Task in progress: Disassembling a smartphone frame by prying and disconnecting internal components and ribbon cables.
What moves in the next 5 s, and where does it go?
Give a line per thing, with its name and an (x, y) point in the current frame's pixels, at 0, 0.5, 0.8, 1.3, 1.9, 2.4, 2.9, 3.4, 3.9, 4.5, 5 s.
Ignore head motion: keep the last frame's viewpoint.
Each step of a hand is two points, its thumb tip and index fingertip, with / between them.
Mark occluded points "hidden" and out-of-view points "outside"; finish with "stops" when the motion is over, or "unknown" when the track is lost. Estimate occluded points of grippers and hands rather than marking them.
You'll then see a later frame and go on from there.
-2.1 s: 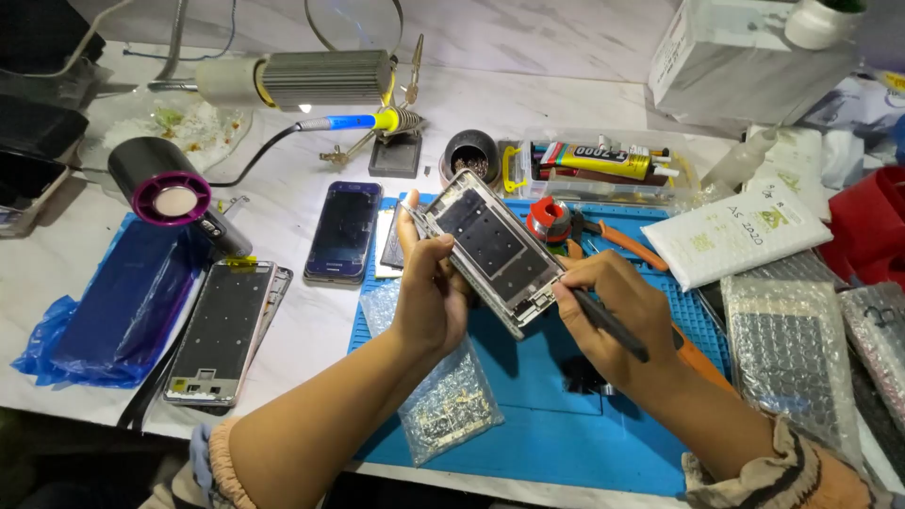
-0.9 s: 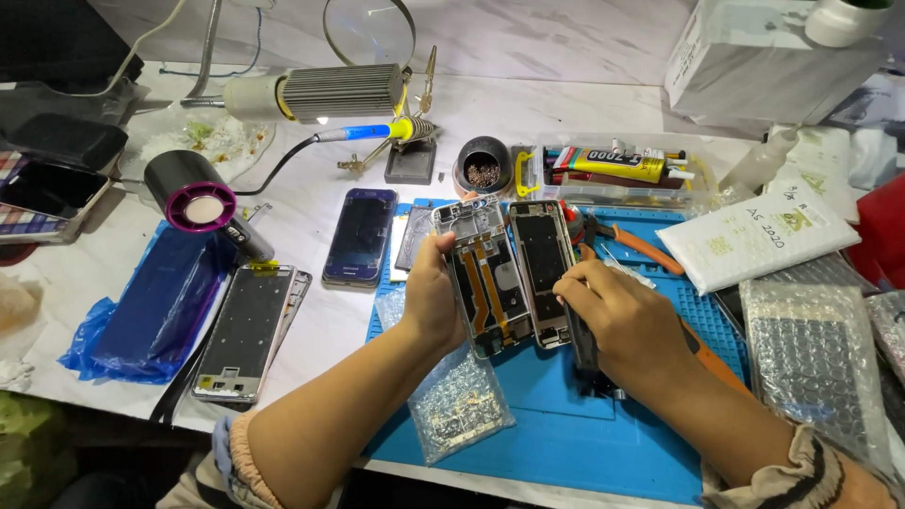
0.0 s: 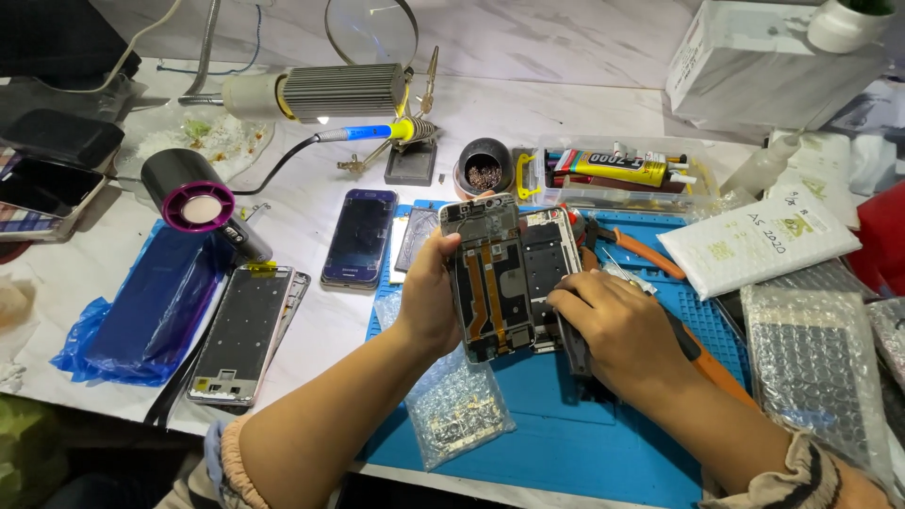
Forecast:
smartphone display chassis with orange ribbon cables: (486, 277) (491, 279) (478, 267) (468, 250) (479, 264) (493, 281) (500, 284) (506, 284) (453, 262) (482, 282) (487, 285)
rose-gold phone back cover: (550, 271) (555, 266) (544, 272) (544, 272) (544, 272) (544, 272) (544, 272) (544, 272) (543, 282) (575, 300) (554, 337)
black-handled pry knife: (574, 346) (555, 349) (626, 271) (564, 340) (504, 386) (515, 386) stops
left hand: (460, 239)/(481, 237) (467, 229)/(485, 228) (453, 222)/(477, 213) (434, 211)/(467, 188) (441, 222)/(504, 207) (440, 228)/(506, 207) (461, 226)/(497, 187) (460, 225)/(509, 192) (407, 203)/(472, 222) (437, 211)/(502, 207) (451, 212)/(510, 223)
right hand: (567, 309)/(557, 302) (559, 303)/(549, 302) (588, 279)/(583, 273) (544, 352)/(549, 342) (522, 364)/(528, 354) (521, 353)/(512, 337) (527, 357)/(529, 329) (521, 363)/(527, 337) (575, 294)/(591, 293) (616, 296)/(627, 303) (604, 323)/(610, 333)

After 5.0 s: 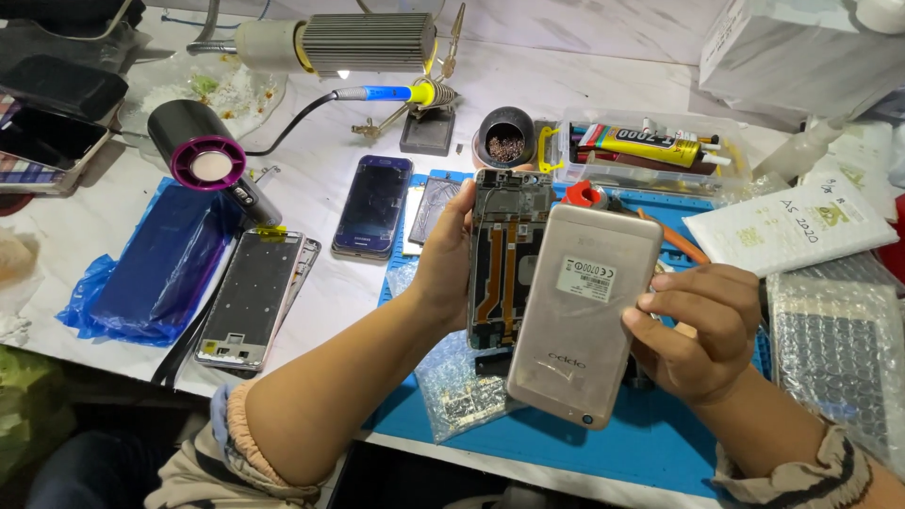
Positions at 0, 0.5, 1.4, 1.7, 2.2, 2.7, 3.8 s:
smartphone display chassis with orange ribbon cables: (505, 260) (504, 247) (538, 239) (543, 238) (567, 235) (550, 208) (586, 233)
rose-gold phone back cover: (584, 315) (585, 246) (566, 321) stops
left hand: (472, 181)/(533, 197) (473, 188)/(496, 161) (500, 197)/(505, 184) (501, 189)/(514, 185) (556, 241)/(555, 189) (512, 211)/(533, 175) (551, 293)/(578, 218)
right hand: (628, 304)/(634, 315) (620, 275)/(624, 240) (583, 271)/(577, 271) (591, 267)/(583, 272) (583, 291)/(595, 286) (560, 296)/(561, 270) (556, 338)/(576, 302)

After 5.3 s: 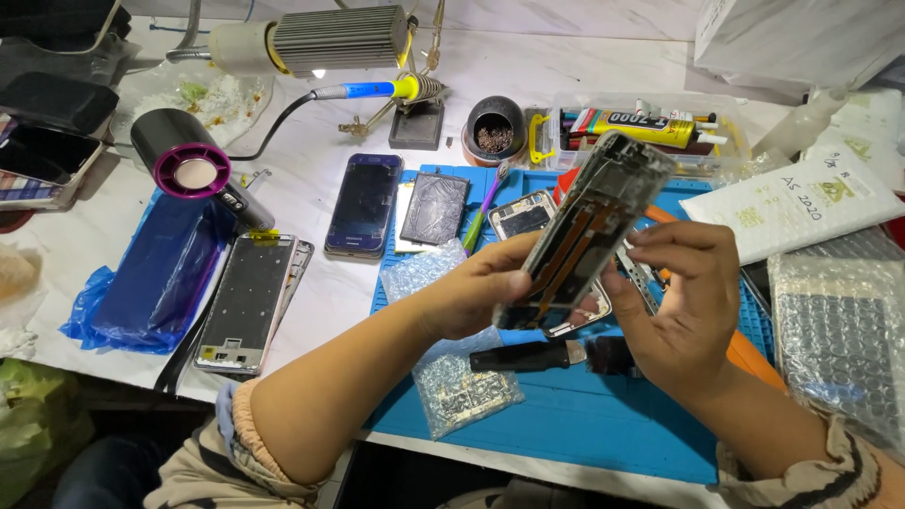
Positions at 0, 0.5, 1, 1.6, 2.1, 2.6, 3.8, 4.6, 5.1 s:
smartphone display chassis with orange ribbon cables: (584, 233) (594, 223) (589, 249) (581, 253) (593, 296) (592, 302) (577, 338) (587, 338) (597, 341)
left hand: (526, 283)/(591, 256) (579, 309)/(559, 194) (575, 327)/(588, 222) (551, 279)/(591, 244) (564, 278)/(599, 324) (569, 285)/(606, 313) (581, 292)/(573, 309) (579, 303)/(573, 311) (581, 318)/(576, 324)
right hand: (612, 270)/(638, 257) (618, 266)/(612, 245) (614, 251)/(608, 259) (618, 250)/(612, 241) (655, 226)/(640, 216) (646, 224)/(648, 217) (623, 277)/(612, 269) (610, 290)/(612, 278) (611, 306)/(623, 295)

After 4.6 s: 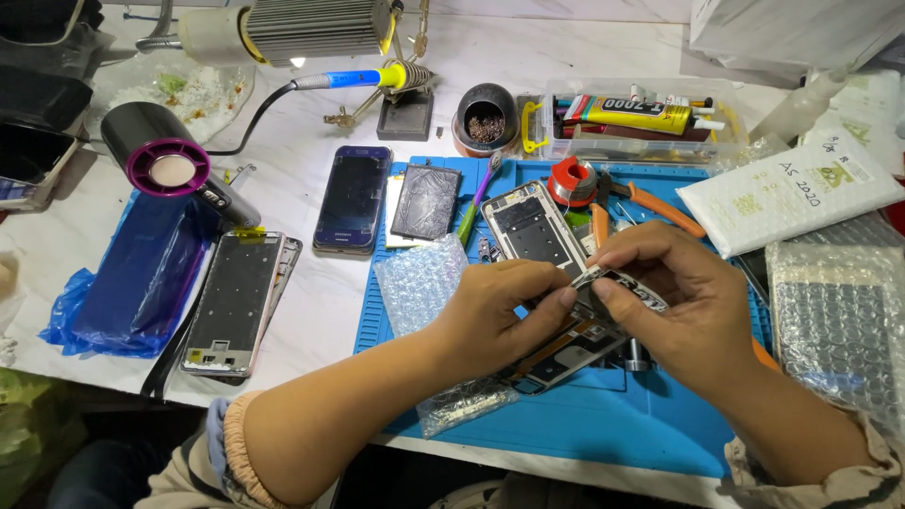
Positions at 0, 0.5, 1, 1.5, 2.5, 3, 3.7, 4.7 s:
smartphone display chassis with orange ribbon cables: (580, 332) (590, 335) (592, 338) (594, 343) (596, 349) (595, 350) (600, 353) (591, 346)
left hand: (571, 296)/(565, 304) (574, 312)/(569, 318) (581, 328)/(567, 333) (582, 339)/(572, 336) (582, 355)/(564, 356) (586, 360)/(566, 355) (588, 358)/(575, 354) (588, 352)/(566, 353)
right hand: (603, 281)/(605, 269) (604, 298)/(617, 287) (610, 317)/(619, 310) (607, 329)/(626, 326) (613, 347)/(629, 340) (610, 352)/(631, 346) (608, 350)/(636, 351) (607, 348)/(625, 338)

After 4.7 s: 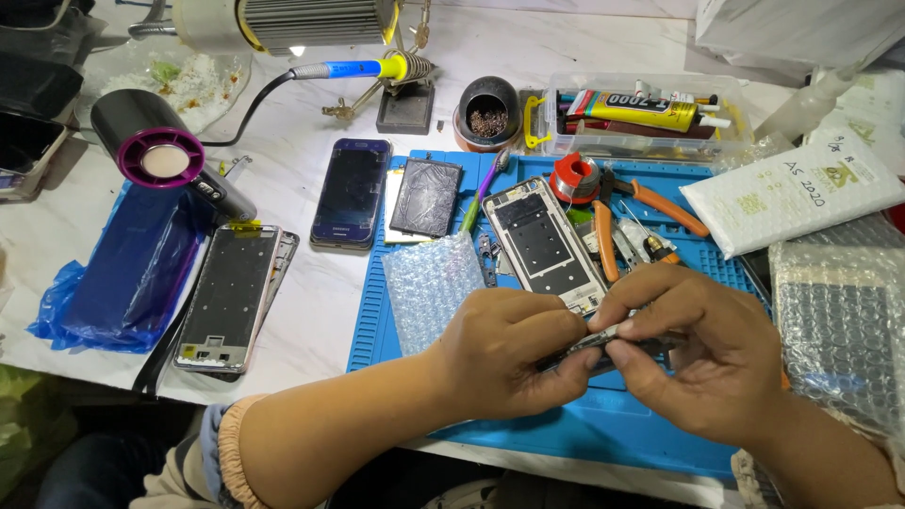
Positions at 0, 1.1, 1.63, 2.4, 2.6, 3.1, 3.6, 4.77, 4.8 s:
smartphone display chassis with orange ribbon cables: (597, 345) (597, 344) (597, 343) (599, 345) (600, 347) (599, 348) (612, 354) (520, 255) (519, 254)
left hand: (595, 351)/(571, 351) (591, 347)/(561, 353) (590, 347)/(564, 348) (596, 356)/(567, 357) (597, 355)/(567, 357) (596, 357)/(569, 359) (603, 367)/(581, 361) (477, 197)/(491, 208) (477, 197)/(493, 206)
right hand: (613, 347)/(632, 338) (613, 344)/(633, 334) (610, 343)/(627, 334) (615, 350)/(631, 340) (613, 350)/(634, 340) (613, 354)/(635, 344) (627, 363)/(660, 376) (564, 314)/(575, 234) (564, 314)/(576, 236)

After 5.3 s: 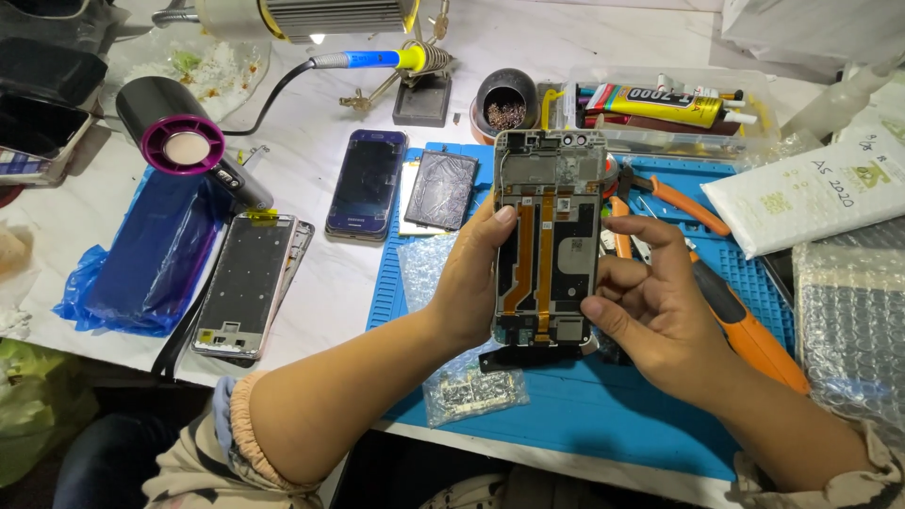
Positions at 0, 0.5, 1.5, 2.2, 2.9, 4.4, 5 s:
smartphone display chassis with orange ribbon cables: (547, 238) (549, 237) (526, 233) (543, 226) (560, 207) (529, 206) (524, 191)
left hand: (510, 212)/(549, 196) (498, 202)/(585, 230) (480, 193)/(566, 201) (531, 207)/(555, 198) (556, 251)/(558, 155) (492, 186)/(576, 184) (480, 170)/(570, 166)
right hand: (588, 304)/(605, 233) (589, 298)/(606, 231) (544, 335)/(556, 294) (564, 331)/(572, 289) (594, 316)/(591, 276) (568, 317)/(575, 320) (587, 290)/(612, 298)

